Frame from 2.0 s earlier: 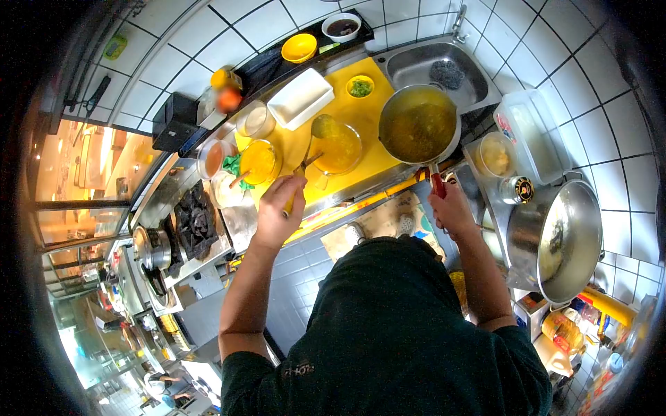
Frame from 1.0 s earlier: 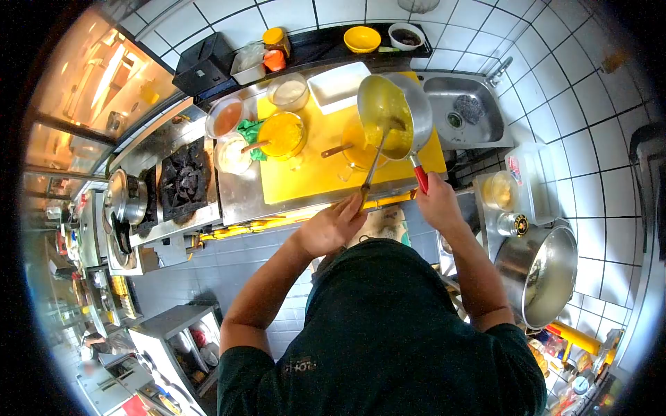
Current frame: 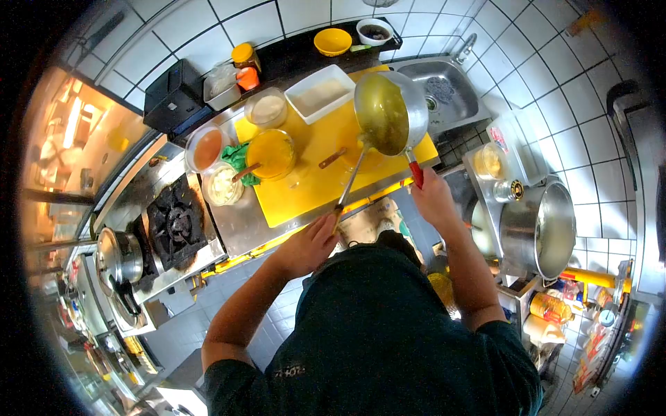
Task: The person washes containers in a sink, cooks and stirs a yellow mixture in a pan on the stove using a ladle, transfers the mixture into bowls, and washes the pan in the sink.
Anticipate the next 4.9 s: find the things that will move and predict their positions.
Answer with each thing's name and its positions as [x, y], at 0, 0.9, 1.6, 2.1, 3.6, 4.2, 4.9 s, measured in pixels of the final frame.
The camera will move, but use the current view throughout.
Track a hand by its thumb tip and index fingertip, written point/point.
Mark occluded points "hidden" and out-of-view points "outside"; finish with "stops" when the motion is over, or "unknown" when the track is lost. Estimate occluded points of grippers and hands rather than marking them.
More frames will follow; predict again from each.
metal saucepan with red handle: [390, 112] [447, 95] [426, 92] stops
metal ladle with yellow handle: [354, 175] [423, 91] stops
wooden spoon: [332, 159] [333, 157] [356, 145] [348, 143] [324, 171] [324, 171] hidden
left hand: [335, 240]/[333, 218] [337, 156]/[321, 150] [357, 160]/[355, 153] [346, 159]/[346, 147] [361, 224]/[353, 217] [362, 254]/[359, 255] [387, 229]/[384, 234]
right hand: [416, 184]/[423, 180] [447, 128]/[449, 131] [432, 116]/[438, 124] [435, 116]/[443, 120] [390, 161]/[379, 156] [438, 116]/[436, 106] [464, 62]/[468, 61]

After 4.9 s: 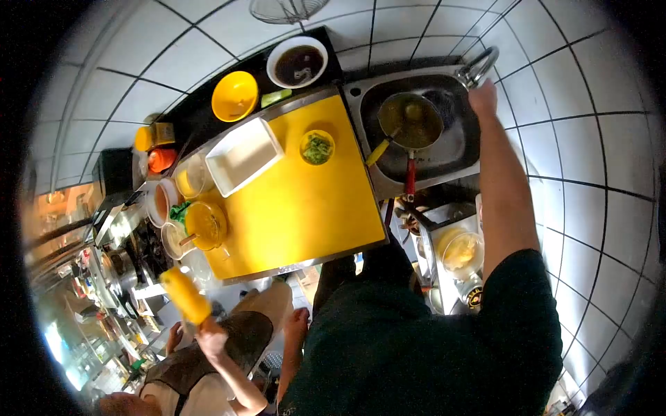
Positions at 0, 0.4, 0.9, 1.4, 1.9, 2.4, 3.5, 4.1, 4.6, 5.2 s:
metal saucepan with red handle: [409, 122] [409, 122] [410, 117] [422, 122] [330, 172] [201, 225] [386, 151] [209, 190] [171, 220] [173, 225]
metal ladle with yellow handle: [391, 137] [391, 137] [391, 137] [391, 137] [391, 137] [391, 137] hidden [243, 207] [211, 215] [245, 216]
white rectangular container: [243, 156] [243, 156] [243, 156] [244, 179] [242, 184] stops
left hand: [307, 310]/[307, 309] [308, 280]/[305, 276] [240, 198]/[248, 197] [243, 215]/[255, 216] [247, 290]/[252, 288] [229, 315]/[200, 304] [307, 277]/[307, 259] [190, 312]/[199, 284] [197, 298]/[177, 289] [224, 295]/[212, 286]
right hand: [473, 85]/[482, 81] [462, 106]/[468, 109] [406, 169]/[408, 172] [411, 187]/[414, 188] [371, 272]/[377, 263] [260, 295]/[265, 290] [387, 264]/[396, 258] [267, 256]/[277, 245] [221, 255]/[221, 250] [221, 258]/[221, 254]

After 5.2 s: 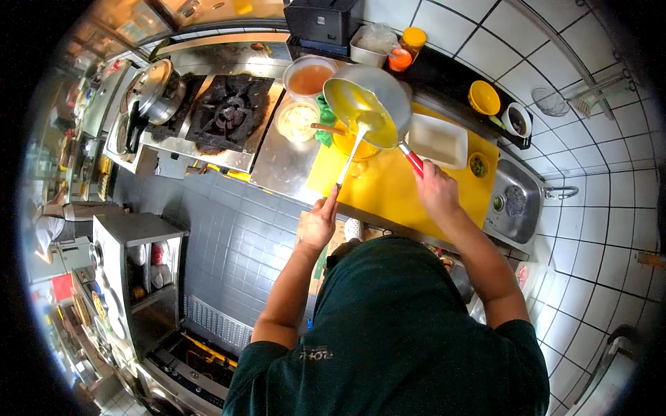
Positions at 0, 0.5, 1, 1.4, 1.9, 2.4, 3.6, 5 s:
metal saucepan with red handle: [367, 106] [377, 103] [383, 99] stops
metal ladle with yellow handle: [349, 163] [345, 151] [352, 136] [355, 151] [351, 138] [367, 134] [338, 142] [341, 165]
left hand: [335, 206]/[335, 187] [328, 200]/[329, 180] [347, 187]/[343, 164] [340, 200]/[341, 178] [344, 190]/[344, 167] [345, 183]/[347, 159] [325, 192]/[325, 172] [327, 213]/[327, 194]
right hand: [414, 172]/[426, 169] [423, 172]/[433, 168] [423, 171]/[434, 169] [424, 172]/[434, 168] [423, 174]/[434, 169] [426, 172]/[437, 166] [430, 173]/[441, 164] [431, 169]/[441, 163]

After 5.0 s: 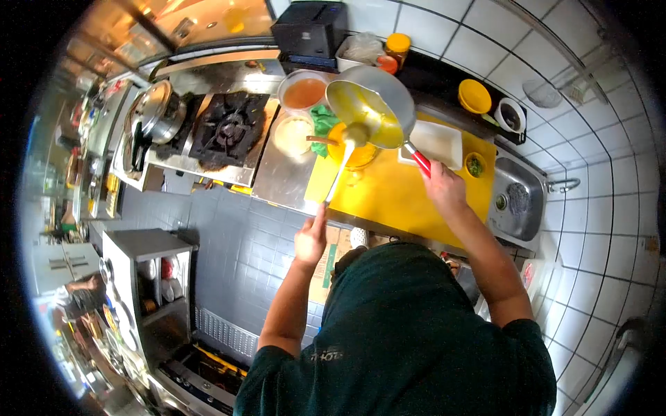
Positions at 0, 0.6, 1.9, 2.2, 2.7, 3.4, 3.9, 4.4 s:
metal saucepan with red handle: [370, 107] [380, 106] [513, 194] stops
metal ladle with yellow handle: [339, 175] [345, 173] [521, 195] [522, 200] [515, 200] [516, 203] [513, 196] [522, 198]
steel wool scrubber: [518, 198] [518, 198] [518, 198] [518, 198] [518, 198] [517, 194] [520, 220] [515, 194]
left hand: [324, 222]/[323, 203] [328, 220]/[331, 200] [513, 211]/[511, 208] [517, 210]/[515, 210] [511, 208]/[508, 209] [516, 206]/[513, 208] [509, 207]/[506, 210] [518, 204]/[518, 212]
right hand: [423, 172]/[432, 166] [437, 182]/[446, 181] [538, 204]/[545, 209] [552, 192]/[557, 189] [549, 189]/[557, 188] [523, 197]/[522, 187] [525, 211]/[525, 208] [520, 193]/[514, 194]

